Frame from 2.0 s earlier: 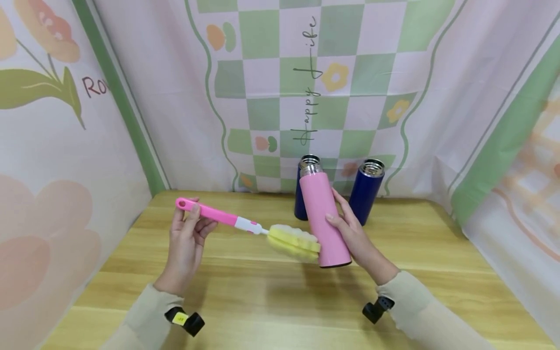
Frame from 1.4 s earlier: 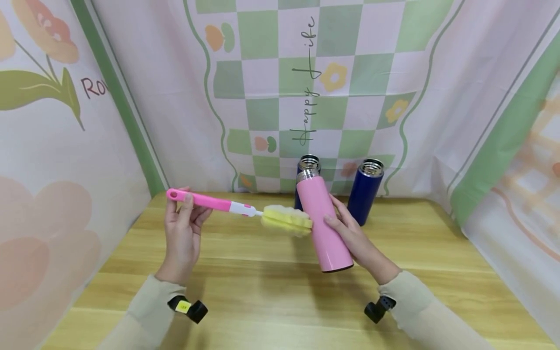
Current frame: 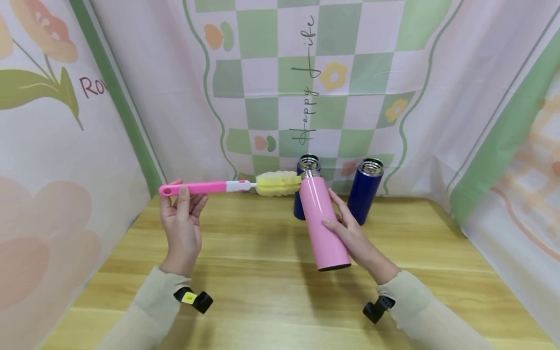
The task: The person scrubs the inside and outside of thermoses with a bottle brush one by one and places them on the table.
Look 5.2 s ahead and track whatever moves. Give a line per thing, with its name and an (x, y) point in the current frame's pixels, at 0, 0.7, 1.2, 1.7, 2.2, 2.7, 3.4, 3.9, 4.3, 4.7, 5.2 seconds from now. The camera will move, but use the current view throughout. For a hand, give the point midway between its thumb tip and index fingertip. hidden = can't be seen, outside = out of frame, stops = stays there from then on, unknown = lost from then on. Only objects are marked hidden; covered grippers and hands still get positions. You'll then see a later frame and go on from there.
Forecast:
pink thermos: (323, 222) (327, 216) (328, 214) (329, 214) (327, 217) (324, 221) (321, 223) (323, 220) (320, 218) (324, 216) (332, 209)
pink bottle brush with yellow sponge head: (235, 186) (247, 211) (251, 231) (252, 233) (250, 220) (240, 201) (230, 184) (235, 187) (237, 187) (244, 197) (252, 226)
left hand: (195, 182) (205, 198) (211, 209) (214, 208) (209, 198) (196, 187) (187, 183) (194, 187) (196, 191) (203, 199) (209, 217)
right hand: (340, 203) (346, 199) (348, 195) (346, 197) (345, 199) (340, 204) (339, 204) (339, 204) (340, 203) (344, 198) (352, 193)

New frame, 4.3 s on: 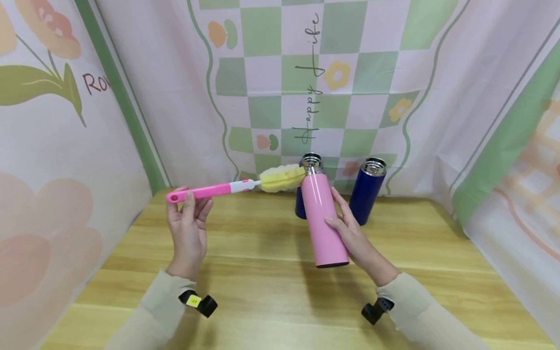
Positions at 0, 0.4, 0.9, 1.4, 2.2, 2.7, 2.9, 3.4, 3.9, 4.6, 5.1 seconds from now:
pink thermos: (323, 218) (327, 215) (334, 208) (336, 210) (332, 215) (331, 217) (332, 215) (330, 217) (331, 214) (338, 213) (342, 208)
pink bottle brush with yellow sponge head: (240, 186) (247, 196) (255, 225) (257, 236) (252, 211) (247, 186) (246, 182) (245, 182) (251, 192) (258, 209) (257, 232)
left hand: (199, 189) (206, 197) (212, 215) (216, 218) (210, 196) (206, 185) (205, 183) (205, 183) (213, 186) (216, 196) (221, 210)
right hand: (342, 202) (347, 198) (354, 192) (354, 194) (351, 196) (348, 201) (349, 200) (348, 199) (349, 195) (358, 193) (361, 190)

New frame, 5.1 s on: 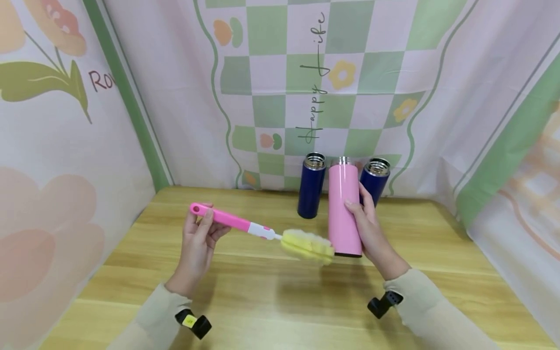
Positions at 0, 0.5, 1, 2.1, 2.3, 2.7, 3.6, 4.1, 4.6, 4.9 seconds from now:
pink thermos: (345, 208) (348, 204) (341, 204) (350, 205) (350, 205) (348, 203) (337, 205) (335, 205) (321, 203) (304, 204)
pink bottle brush with yellow sponge head: (261, 231) (262, 237) (284, 246) (280, 242) (282, 242) (289, 244) (290, 246) (277, 245) (260, 244) (250, 241)
left hand: (225, 208) (225, 216) (248, 221) (246, 218) (247, 218) (253, 218) (259, 218) (247, 217) (229, 215) (219, 215)
right hand: (365, 190) (370, 188) (366, 190) (376, 190) (376, 190) (373, 189) (362, 191) (358, 190) (336, 193) (316, 197)

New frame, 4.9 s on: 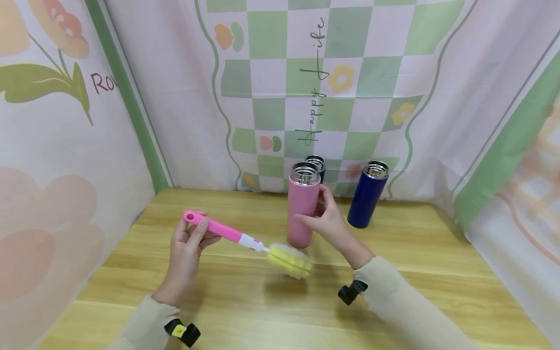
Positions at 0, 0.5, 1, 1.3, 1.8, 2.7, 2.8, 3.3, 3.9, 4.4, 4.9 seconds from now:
pink thermos: (303, 205) (274, 199) (260, 190) (256, 189) stops
pink bottle brush with yellow sponge head: (249, 242) (231, 241) (222, 239) (219, 237) (215, 236) (212, 224) (212, 221) (210, 221) (214, 229) (214, 236) (214, 237)
left hand: (219, 216) (201, 219) (189, 220) (188, 220) (184, 220) (192, 216) (196, 219) (211, 234) (217, 254) (221, 268) (221, 267)
right hand: (315, 199) (288, 196) (272, 186) (269, 185) (266, 182) (281, 182) (281, 183) (284, 186) (297, 200) (321, 208) (336, 213)

